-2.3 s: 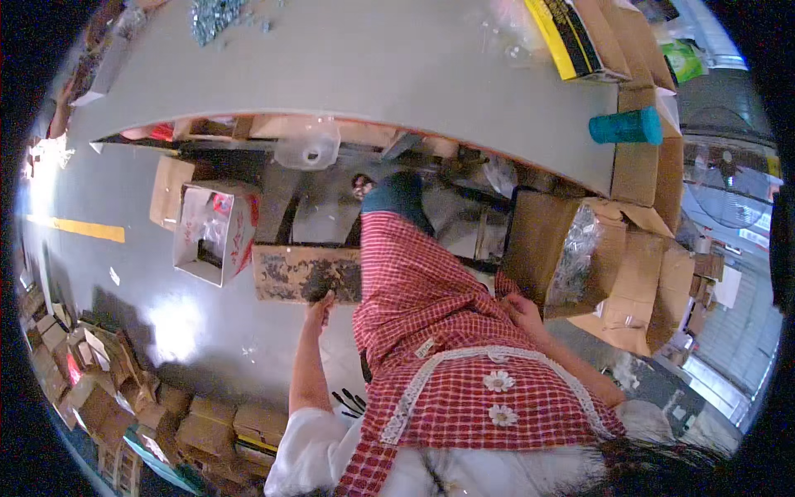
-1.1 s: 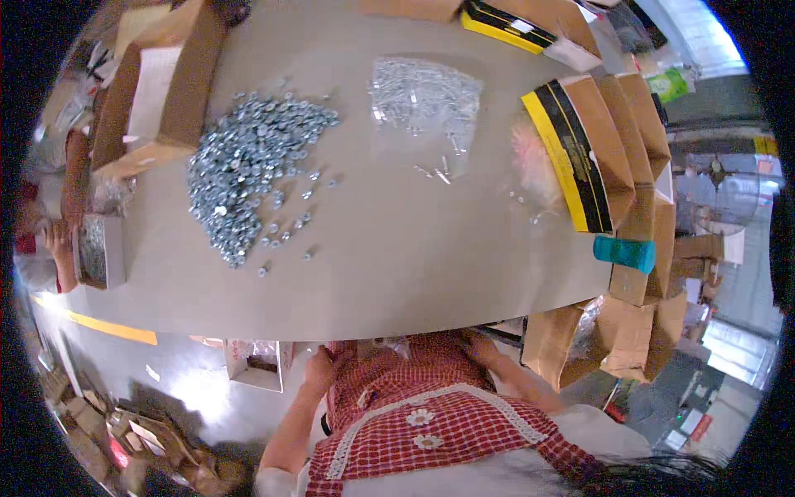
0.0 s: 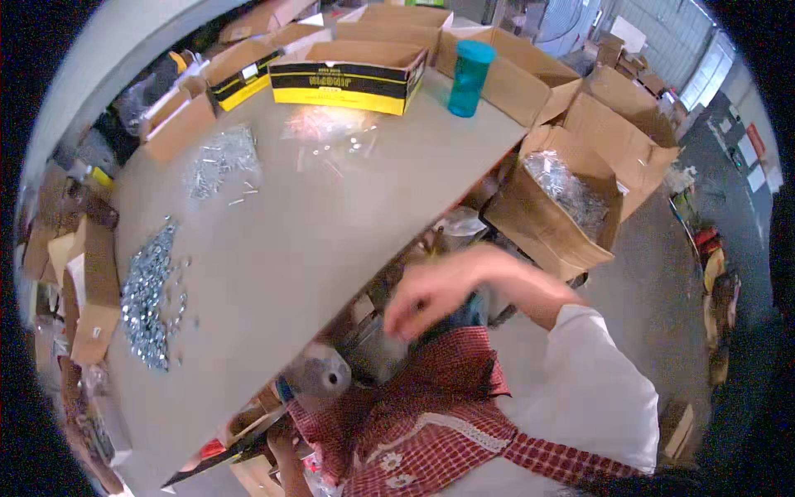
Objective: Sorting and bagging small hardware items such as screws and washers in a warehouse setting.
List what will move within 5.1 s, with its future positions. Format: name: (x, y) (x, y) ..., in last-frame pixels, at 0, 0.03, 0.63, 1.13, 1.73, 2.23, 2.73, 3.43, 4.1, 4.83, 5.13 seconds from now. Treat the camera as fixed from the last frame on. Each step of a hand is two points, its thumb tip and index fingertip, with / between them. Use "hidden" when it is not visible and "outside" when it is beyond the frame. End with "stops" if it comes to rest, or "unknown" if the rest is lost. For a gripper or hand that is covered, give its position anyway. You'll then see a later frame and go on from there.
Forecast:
small clear zip bag: hidden hidden (329, 159) (287, 358) (285, 449) (292, 485) (275, 461) (257, 425) (246, 445) (329, 397) (354, 381)
bunch of silver nuts: hidden hidden hidden hidden hidden hidden hidden (192, 324) (197, 312) (270, 326) (269, 327)
left hand: (298, 411)/(296, 404) (294, 412)/(292, 405) (271, 458)/(258, 453) (271, 367)/(262, 355) (252, 434)/(258, 438) (279, 472)/(271, 481) (299, 459)/(260, 441) (260, 408)/(253, 428) (276, 442)/(258, 431) (368, 357)/(353, 346) (378, 378)/(363, 363)
right hand: (414, 337)/(393, 333) (409, 326)/(390, 321) (341, 162)/(339, 156) (274, 352)/(271, 337) (285, 450)/(293, 445) (294, 480)/(268, 491) (287, 462)/(281, 465) (198, 315)/(185, 320) (218, 300)/(179, 309) (296, 324)/(259, 335) (296, 321)/(258, 338)

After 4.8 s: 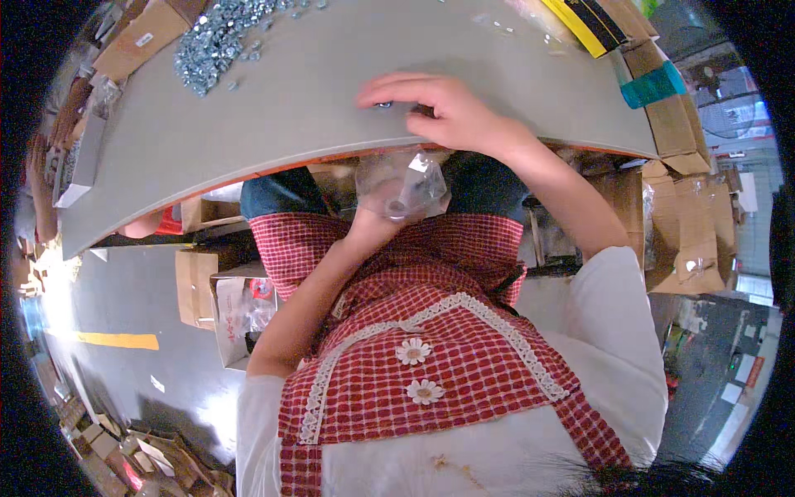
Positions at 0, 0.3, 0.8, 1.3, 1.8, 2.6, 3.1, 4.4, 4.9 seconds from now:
small clear zip bag: (368, 220) (391, 223) (396, 218) hidden hidden hidden hidden (373, 203) (407, 192)
bunch of silver nuts: (385, 103) (385, 103) (387, 107) (390, 191) (392, 192) (395, 202) hidden (379, 215) (402, 206)
bunch of silver screws: hidden hidden hidden outside outside (396, 20) (406, 175) (377, 207) (429, 195)
left hand: (418, 210)/(412, 191) (419, 234)/(411, 212) (431, 221)/(423, 198) (413, 191)/(397, 183) (409, 198)/(393, 178) (420, 208)/(408, 192) (415, 194)/(403, 182) (340, 190)/(340, 178) (376, 181)/(377, 175)
right hand: (412, 120)/(367, 103) (415, 117)/(365, 105) (418, 119)/(365, 106) (417, 48)/(414, 21) outside (405, 3)/(380, 27) (449, 118)/(429, 159) (382, 191)/(384, 178) (430, 201)/(437, 186)

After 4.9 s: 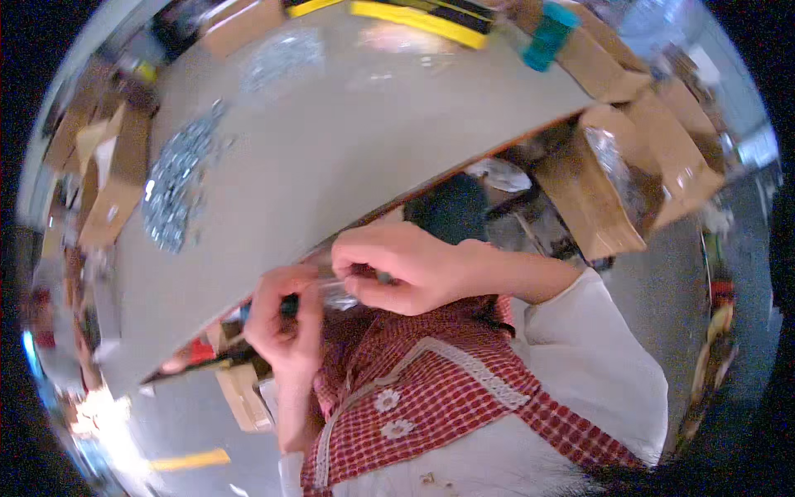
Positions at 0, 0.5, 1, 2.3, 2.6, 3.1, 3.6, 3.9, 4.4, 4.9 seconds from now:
small clear zip bag: (333, 288) (617, 136) hidden hidden hidden hidden hidden hidden hidden hidden
small clear zip bag: (370, 80) (370, 80) (370, 80) (372, 217) (340, 282) (316, 285) (301, 256) (298, 254) (303, 268) (310, 265)
left hand: (309, 289)/(307, 284) (307, 245)/(307, 242) (295, 390)/(288, 387) (270, 376)/(264, 369) (332, 283)/(321, 271) (305, 268)/(298, 262) (316, 260)/(314, 262) (309, 254)/(321, 263) (296, 252)/(307, 264) (313, 267)/(303, 275)
right hand: (353, 288)/(353, 274) (615, 158)/(608, 152) (399, 108)/(398, 82) (389, 223)/(386, 209) (361, 278)/(349, 262) (341, 279)/(345, 267) (319, 282)/(332, 260) (317, 266)/(342, 266) (318, 263)/(325, 261) (332, 271)/(338, 257)

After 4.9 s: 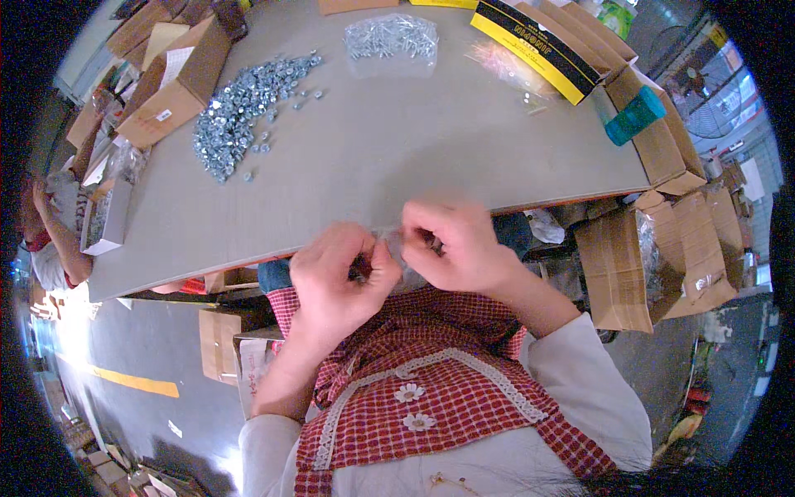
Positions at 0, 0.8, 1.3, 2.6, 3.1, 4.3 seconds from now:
small clear zip bag: (391, 246) (359, 207) (297, 216) hidden hidden hidden
left hand: (386, 248)/(374, 252) (338, 214)/(358, 218) (297, 212)/(284, 189) (435, 291)/(419, 268) (432, 281)/(414, 274) (428, 277)/(410, 264)
right hand: (400, 258)/(408, 248) (405, 221)/(386, 214) (349, 233)/(321, 213) (398, 270)/(365, 245) (363, 73)/(382, 46) (389, 81)/(391, 72)

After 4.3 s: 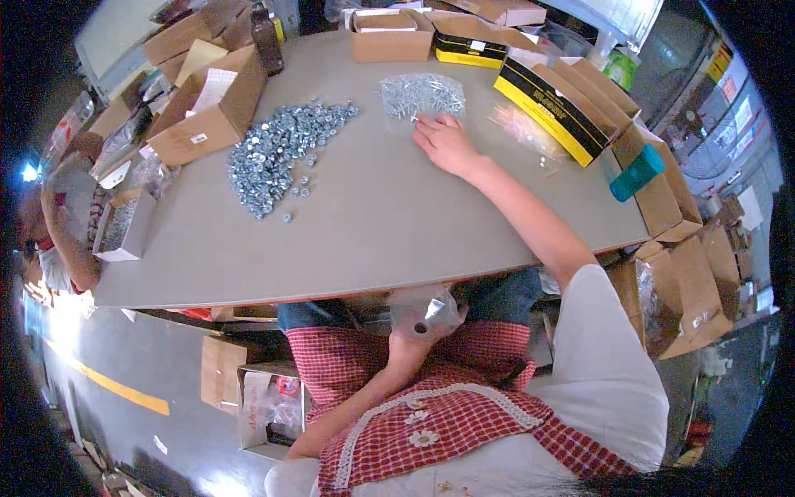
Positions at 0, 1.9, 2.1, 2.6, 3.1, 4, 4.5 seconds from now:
small clear zip bag: hidden (360, 350) (378, 318) (427, 325) (665, 270) hidden hidden
small clear zip bag: (549, 163) (549, 163) (549, 163) (549, 163) (549, 163) (465, 289) (433, 297)
bunch of silver screws: (419, 119) (360, 353) (381, 322) (436, 329) hidden hidden hidden
left hand: (445, 325)/(428, 313) (380, 359)/(378, 329) (359, 328)/(357, 313) (408, 312)/(408, 311) (391, 241)/(391, 241) (466, 271)/(456, 259) (425, 274)/(417, 269)
right hand: (418, 138)/(419, 129) (387, 350)/(376, 344) (397, 323)/(397, 314) (442, 323)/(446, 313) (656, 268)/(651, 267) (471, 266)/(473, 260) (453, 297)/(455, 297)

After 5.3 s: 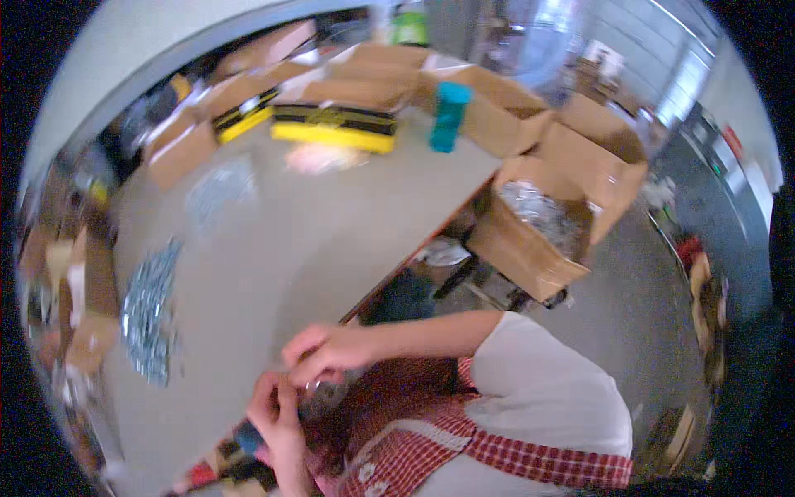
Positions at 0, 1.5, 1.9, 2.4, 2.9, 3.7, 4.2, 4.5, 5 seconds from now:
small clear zip bag: (311, 389) (226, 429) (289, 432) (333, 403) hidden hidden hidden hidden hidden
bunch of silver nuts: hidden hidden (183, 334) (247, 310) (259, 309) (264, 315) (275, 304) (273, 292) (264, 278)
left hand: (284, 379)/(293, 388) (230, 408)/(223, 419) (299, 423)/(288, 426) (350, 399)/(335, 391) (363, 376)/(338, 366) (360, 370)/(343, 363) (357, 369)/(338, 365) stops
right hand: (298, 387)/(313, 382) (177, 346)/(168, 339) (206, 347)/(176, 312) (277, 334)/(242, 310) (280, 289)/(237, 291) (288, 310)/(249, 314) (284, 304)/(257, 297) (287, 293)/(260, 283) (268, 281)/(260, 269)

